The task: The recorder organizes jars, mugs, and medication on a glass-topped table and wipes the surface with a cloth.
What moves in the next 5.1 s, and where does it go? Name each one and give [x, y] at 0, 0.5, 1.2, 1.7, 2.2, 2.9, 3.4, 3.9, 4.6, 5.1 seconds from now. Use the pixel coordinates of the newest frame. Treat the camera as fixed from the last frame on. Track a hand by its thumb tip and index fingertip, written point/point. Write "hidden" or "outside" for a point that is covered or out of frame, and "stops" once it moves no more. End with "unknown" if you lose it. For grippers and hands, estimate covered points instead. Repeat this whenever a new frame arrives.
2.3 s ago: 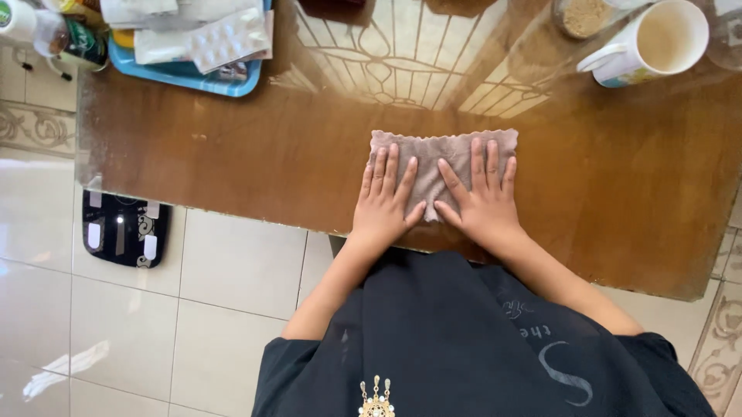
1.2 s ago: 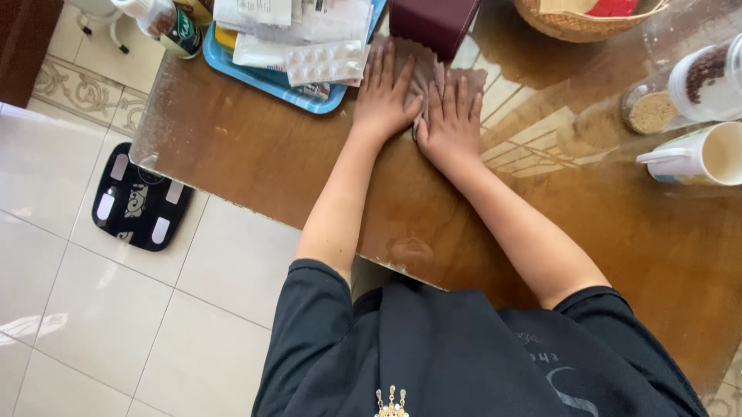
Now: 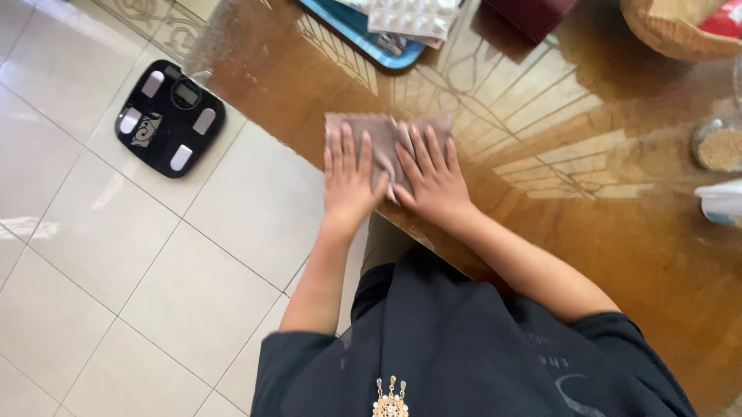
pinkish-brown cleaning cloth: [387, 153] [354, 112] [293, 80] [338, 145] [341, 103] [261, 57] [277, 98] [331, 131] [445, 227] [459, 198]
left hand: [384, 173]/[363, 132] [348, 136]/[332, 101] [293, 105]/[267, 74] [344, 162]/[304, 134] [338, 108]/[319, 69] [243, 45]/[218, 23] [262, 94]/[225, 77] [320, 129]/[281, 108] [440, 232]/[418, 189] [460, 202]/[446, 151]
right hand: [396, 186]/[403, 141] [358, 142]/[360, 94] [302, 109]/[299, 62] [353, 172]/[343, 133] [340, 141]/[340, 96] [266, 87]/[264, 39] [285, 127]/[278, 83] [340, 158]/[335, 110] [446, 276]/[456, 219] [452, 251]/[475, 196]

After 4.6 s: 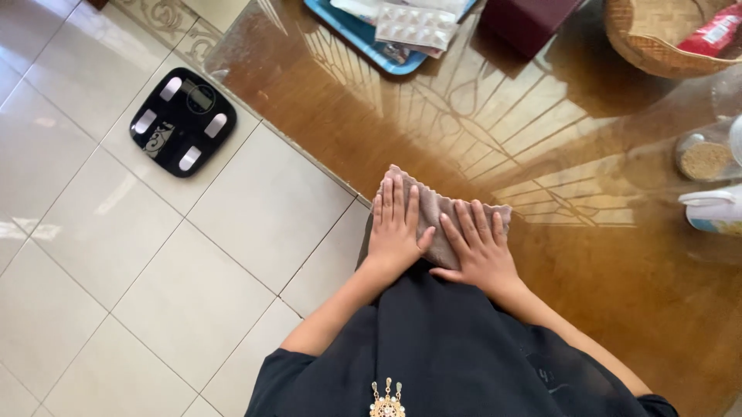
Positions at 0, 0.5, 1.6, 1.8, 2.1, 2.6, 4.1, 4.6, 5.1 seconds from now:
pinkish-brown cleaning cloth: [436, 221] [451, 195] [461, 110] [440, 125] [408, 128] [361, 123] [274, 55] [309, 114] [393, 205]
left hand: [432, 226]/[412, 184] [452, 200]/[440, 151] [463, 109]/[447, 69] [438, 125]/[426, 84] [408, 128]/[389, 89] [362, 124]/[343, 84] [272, 53]/[235, 37] [306, 117]/[268, 99] [391, 207]/[355, 175]
right hand: [435, 268]/[447, 213] [443, 246]/[465, 194] [439, 150]/[476, 98] [420, 167]/[452, 114] [392, 170]/[418, 116] [350, 169]/[369, 112] [282, 93]/[277, 40] [316, 155]/[310, 102] [398, 250]/[398, 193]

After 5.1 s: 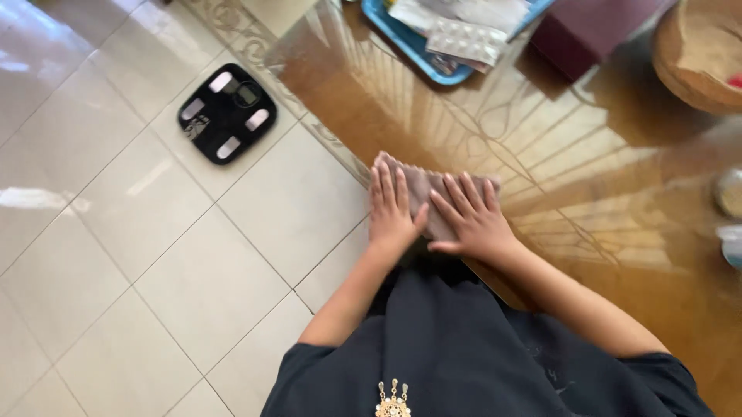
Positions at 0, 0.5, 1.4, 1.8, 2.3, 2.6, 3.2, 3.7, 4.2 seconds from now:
pinkish-brown cleaning cloth: [429, 202] [463, 226] [498, 148] [569, 181] [603, 138] [617, 123] [548, 274] [612, 249] [632, 339]
left hand: [426, 205]/[394, 170] [460, 236]/[448, 192] [493, 163]/[494, 116] [549, 195]/[559, 149] [589, 151]/[607, 104] [601, 136]/[617, 91] [526, 289]/[547, 244] [590, 269]/[618, 227] [603, 351]/[646, 318]
right hand: [431, 246]/[435, 190] [460, 260]/[477, 223] [495, 175]/[516, 132] [563, 205]/[603, 170] [599, 154]/[639, 119] [611, 139]/[652, 108] [534, 298]/[580, 268] [597, 269]/[651, 243] [615, 349]/[679, 342]

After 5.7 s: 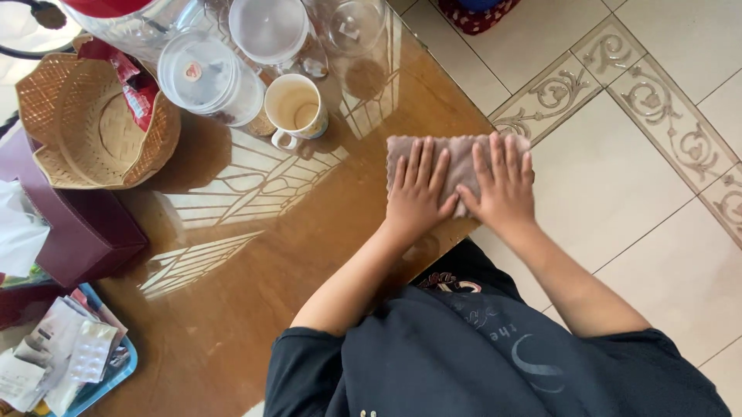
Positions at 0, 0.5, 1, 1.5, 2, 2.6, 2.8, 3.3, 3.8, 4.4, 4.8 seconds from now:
pinkish-brown cleaning cloth: [459, 173] [424, 186] [384, 156] [374, 85] [433, 132] [421, 221] [394, 194] [369, 215] [369, 269] [355, 235] [321, 183]
left hand: [454, 192]/[442, 149] [427, 219]/[416, 173] [412, 201]/[381, 161] [396, 128]/[357, 95] [438, 172]/[417, 123] [419, 256]/[400, 210] [396, 229]/[372, 188] [378, 250]/[347, 211] [383, 305]/[348, 267] [377, 255]/[337, 226] [338, 209]/[298, 178]
right hand: [459, 189]/[477, 144] [427, 206]/[436, 159] [392, 168]/[374, 129] [379, 108]/[370, 61] [439, 156]/[444, 105] [427, 239]/[431, 188] [400, 216]/[401, 163] [384, 233]/[370, 183] [388, 290]/[367, 241] [380, 247]/[358, 208] [338, 197]/[320, 155]

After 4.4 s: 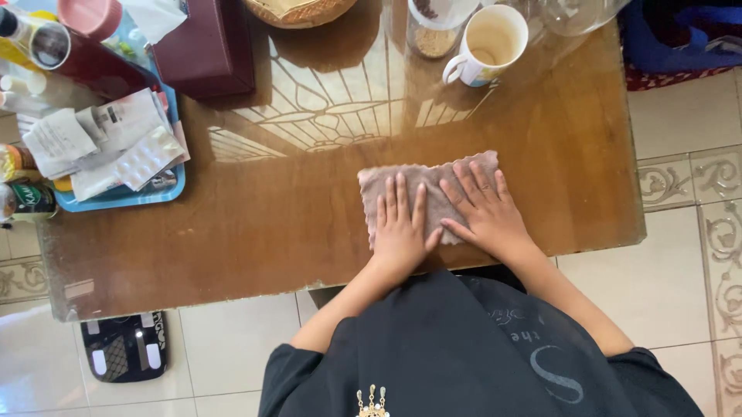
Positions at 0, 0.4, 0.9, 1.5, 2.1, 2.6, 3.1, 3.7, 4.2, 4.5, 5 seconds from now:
pinkish-brown cleaning cloth: [429, 199] [423, 135] [388, 152] [362, 114] [336, 65] [338, 193] [328, 229] [294, 180] [253, 127] [263, 215] [245, 241]
left hand: [438, 228]/[418, 182] [424, 167]/[408, 119] [396, 184]/[377, 140] [372, 144]/[347, 100] [345, 92]/[319, 53] [355, 221]/[321, 184] [351, 251]/[316, 218] [306, 195]/[286, 163] [261, 137]/[243, 111] [281, 234]/[247, 208] [265, 250]/[225, 234]
right hand: [444, 222]/[448, 176] [428, 157]/[438, 110] [397, 178]/[396, 129] [372, 135]/[371, 86] [345, 82]/[350, 33] [355, 212]/[344, 166] [347, 250]/[330, 210] [315, 206]/[301, 166] [273, 144]/[262, 104] [291, 227]/[275, 185] [271, 254]/[249, 218]

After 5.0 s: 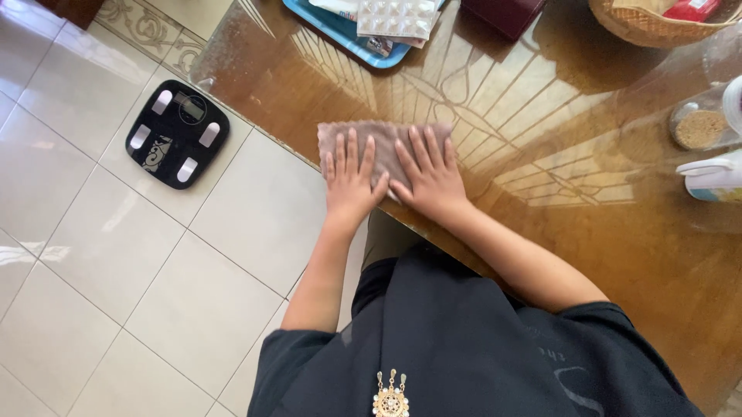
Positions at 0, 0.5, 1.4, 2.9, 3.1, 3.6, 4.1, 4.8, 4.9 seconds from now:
pinkish-brown cleaning cloth: [386, 156] [387, 166] [389, 147] [382, 150] [382, 150] [382, 150] [377, 148] [332, 149] [330, 145]
left hand: [385, 175]/[369, 137] [389, 177]/[373, 140] [392, 154]/[373, 114] outside outside [297, 3]/outside [365, 176]/[358, 141] [315, 146]/[294, 124] [319, 148]/[301, 124]
right hand: [393, 183]/[401, 140] [395, 191]/[401, 149] [397, 170]/[398, 129] outside outside outside [391, 152]/[365, 129] [321, 169]/[307, 142] [322, 168]/[310, 143]

